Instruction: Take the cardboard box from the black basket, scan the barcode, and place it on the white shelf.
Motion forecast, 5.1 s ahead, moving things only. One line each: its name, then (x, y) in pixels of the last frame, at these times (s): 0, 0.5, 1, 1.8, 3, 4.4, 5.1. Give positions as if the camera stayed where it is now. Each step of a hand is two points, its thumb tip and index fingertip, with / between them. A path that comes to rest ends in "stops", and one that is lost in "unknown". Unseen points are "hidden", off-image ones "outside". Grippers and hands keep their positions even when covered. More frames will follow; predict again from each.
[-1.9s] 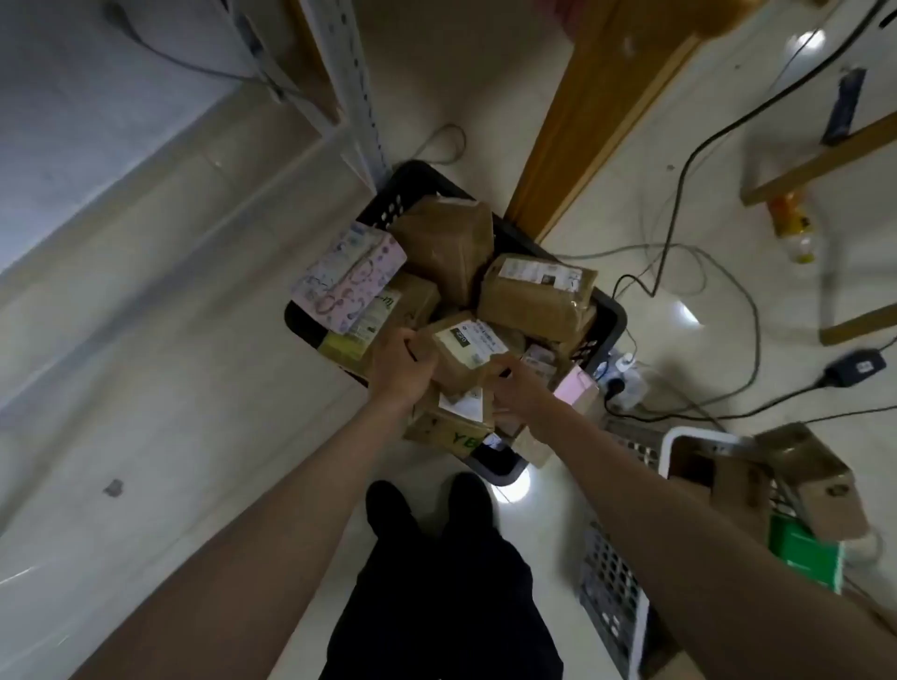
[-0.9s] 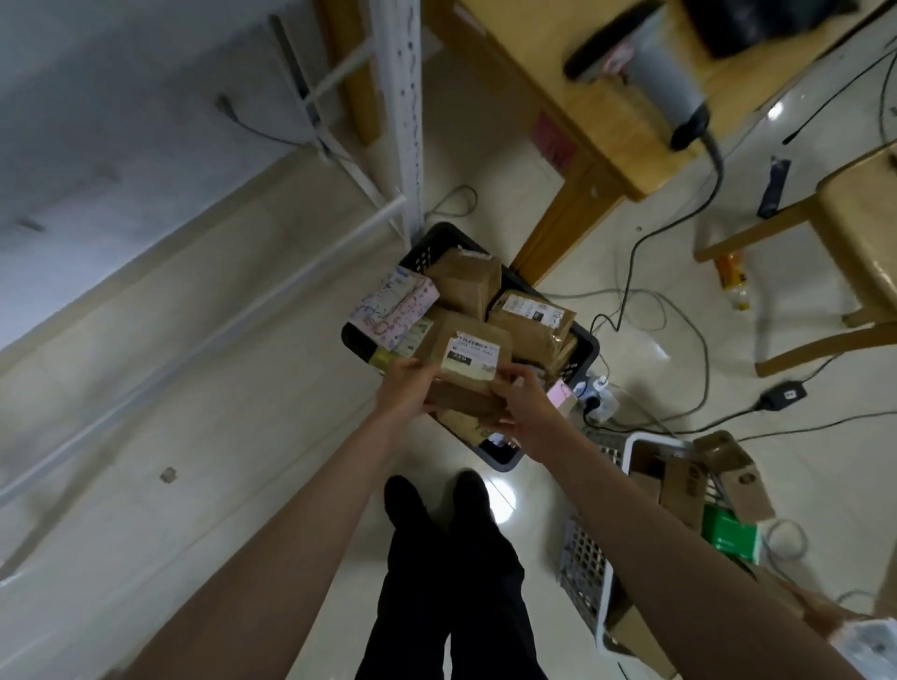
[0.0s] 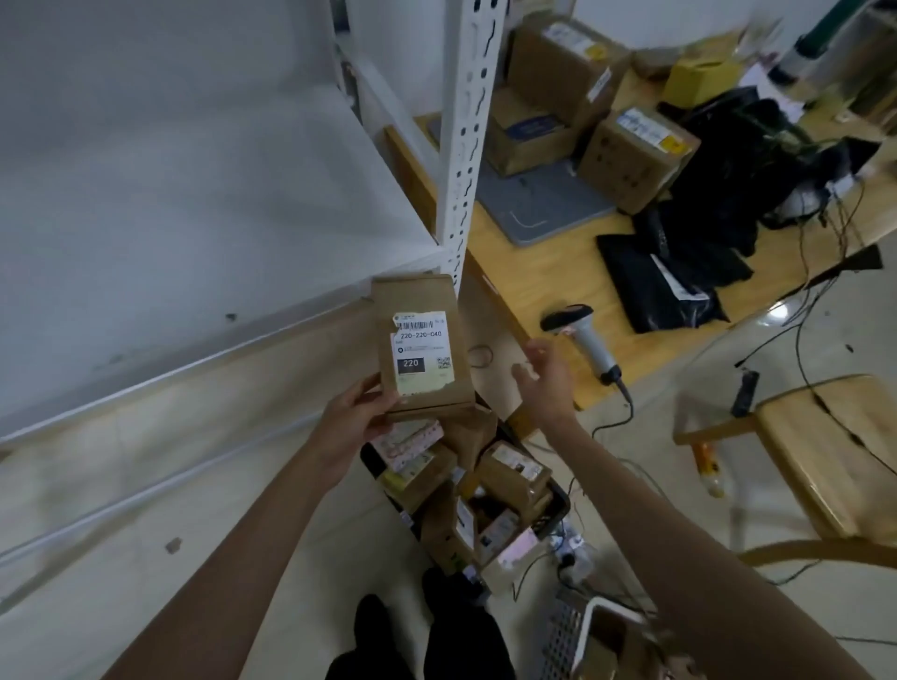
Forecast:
flat cardboard box with 220 label: (422, 346) (452, 346) (416, 349) (227, 368) outside outside outside
handheld barcode scanner: (584, 336) (581, 330) (515, 323) (369, 360) outside outside outside
left hand: (400, 396)/(396, 374) (417, 405)/(406, 381) (393, 414)/(374, 384) (280, 439)/(236, 403) outside outside outside
right hand: (513, 361)/(527, 343) (593, 356)/(599, 342) (516, 360)/(530, 344) (359, 399)/(368, 399) outside outside outside

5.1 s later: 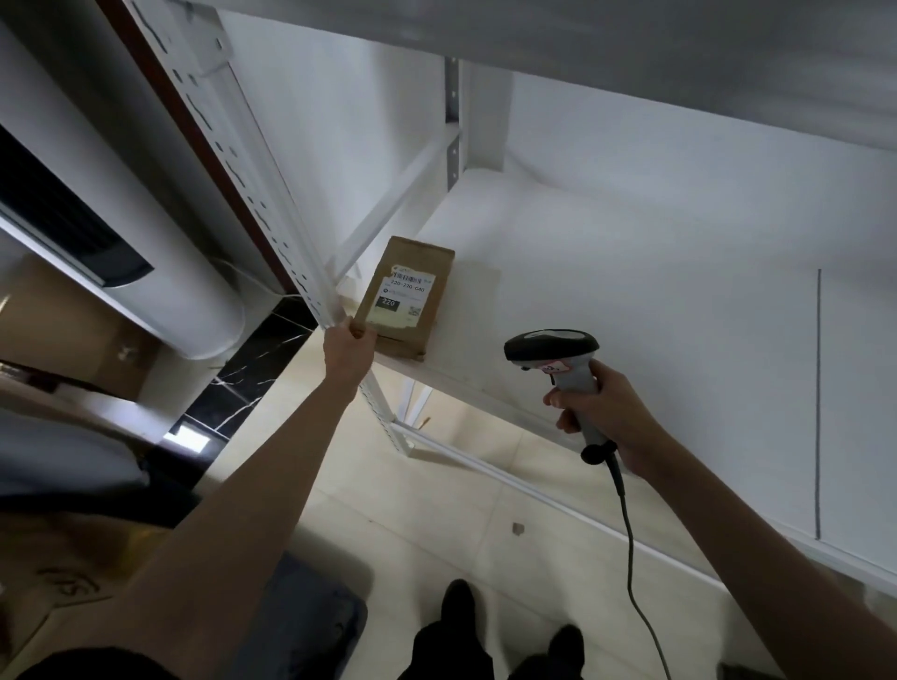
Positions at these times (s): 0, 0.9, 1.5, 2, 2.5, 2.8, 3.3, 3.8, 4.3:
handheld barcode scanner: (566, 369) (575, 382) (822, 547) outside outside outside outside outside outside
left hand: (370, 332)/(366, 326) (404, 357)/(401, 312) (648, 459)/(654, 439) outside outside outside outside outside outside
right hand: (554, 403)/(553, 379) (559, 416)/(560, 391) (785, 582)/(791, 550) outside outside outside outside outside outside

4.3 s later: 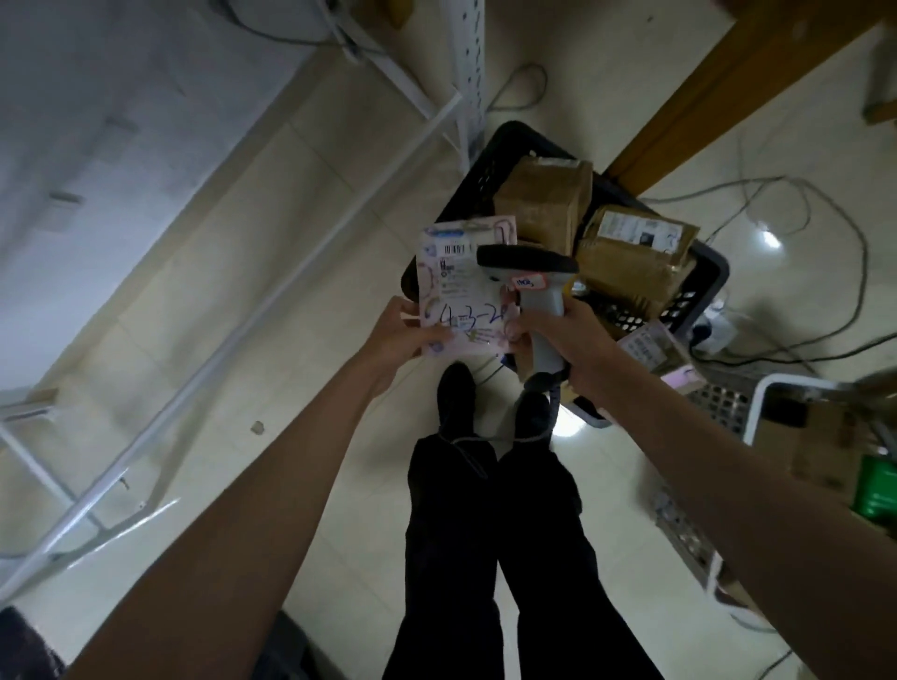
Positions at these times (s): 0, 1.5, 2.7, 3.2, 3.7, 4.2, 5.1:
handheld barcode scanner: (538, 290) hidden hidden hidden hidden outside outside
pink patterned box: (467, 286) hidden hidden hidden outside outside outside

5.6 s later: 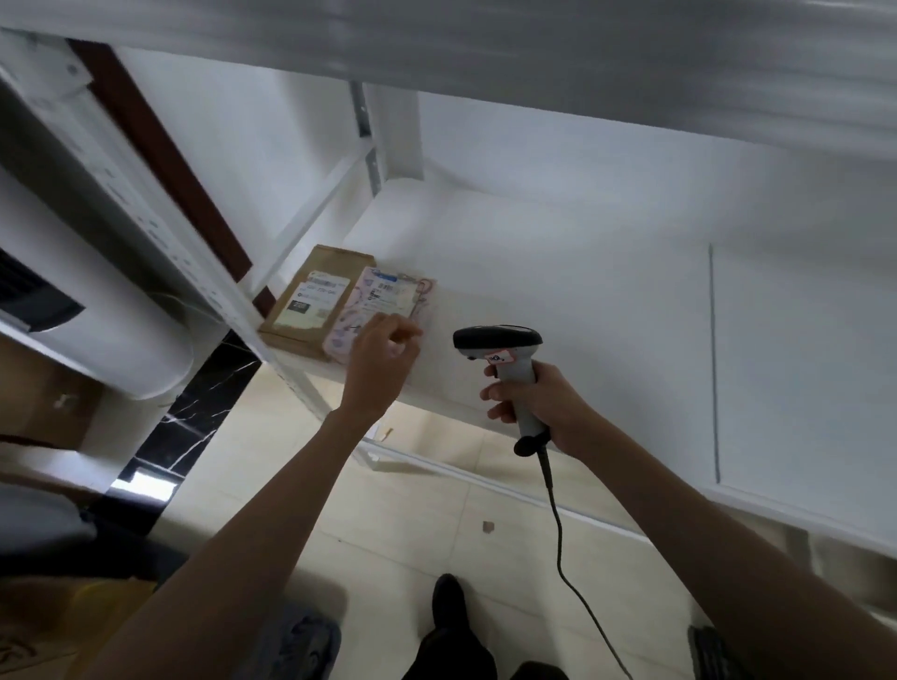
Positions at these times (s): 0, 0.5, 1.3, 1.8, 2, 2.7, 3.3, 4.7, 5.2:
handheld barcode scanner: (510, 363) (803, 533) outside outside outside outside outside outside outside
cardboard box with yellow label: hidden hidden outside outside outside outside outside (874, 596) (771, 562)
left hand: (413, 341)/(416, 337) (694, 480)/(721, 489) outside outside outside outside outside outside/(878, 659) outside/(879, 548)
right hand: (492, 398)/(488, 380) (770, 549)/(764, 539) outside outside outside outside outside outside outside

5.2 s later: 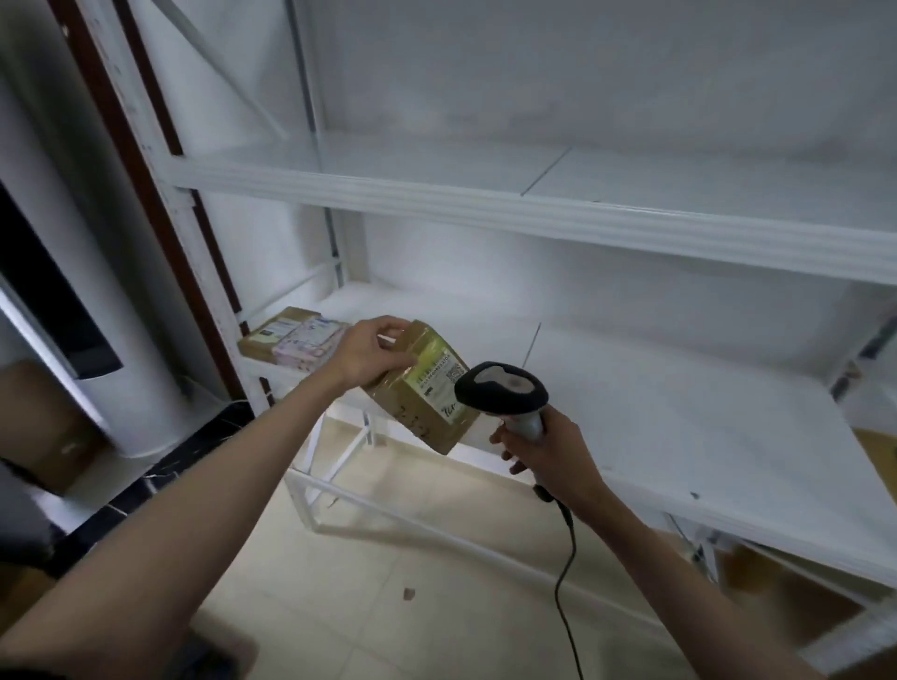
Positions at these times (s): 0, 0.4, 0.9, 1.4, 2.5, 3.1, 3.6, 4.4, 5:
handheld barcode scanner: (513, 407) (491, 419) (498, 394) (441, 372) (382, 349) (394, 354) (487, 412) outside outside
cardboard box with yellow label: (425, 386) (413, 390) (408, 379) (368, 391) (359, 355) stops
left hand: (416, 361)/(411, 330) (411, 355)/(409, 325) (401, 342)/(389, 304) (341, 385)/(319, 380) (340, 362)/(334, 367) (343, 378)/(339, 379) (442, 423)/(439, 428) outside outside
right hand: (507, 435)/(504, 420) (497, 451)/(492, 430) (502, 423)/(498, 405) (434, 395)/(432, 383) (368, 365)/(369, 357) (378, 370)/(382, 362) (469, 427)/(472, 417) outside outside

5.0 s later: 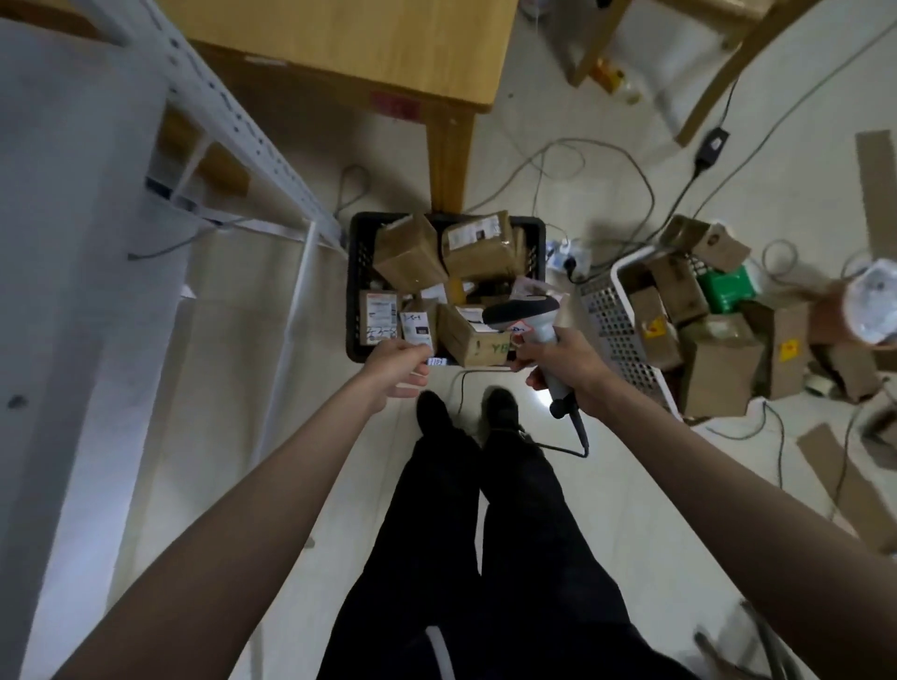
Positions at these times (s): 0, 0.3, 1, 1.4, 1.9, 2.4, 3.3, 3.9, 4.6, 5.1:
handheld barcode scanner: (534, 325) (533, 332) (535, 326) (543, 321) (542, 307) (463, 380) hidden hidden hidden hidden
thick cardboard box with 150 label and green letters: (472, 334) (472, 334) (477, 332) (481, 337) (466, 336) (381, 417) outside hidden outside outside
left hand: (431, 348)/(428, 357) (456, 338)/(453, 348) (484, 328)/(468, 340) (486, 330)/(471, 342) (463, 333)/(452, 343) (378, 456)/(381, 454) outside unknown
right hand: (522, 354)/(522, 347) (526, 356)/(523, 351) (529, 344)/(526, 342) (536, 340)/(532, 337) (531, 332)/(529, 328) (457, 412)/(458, 410) unknown

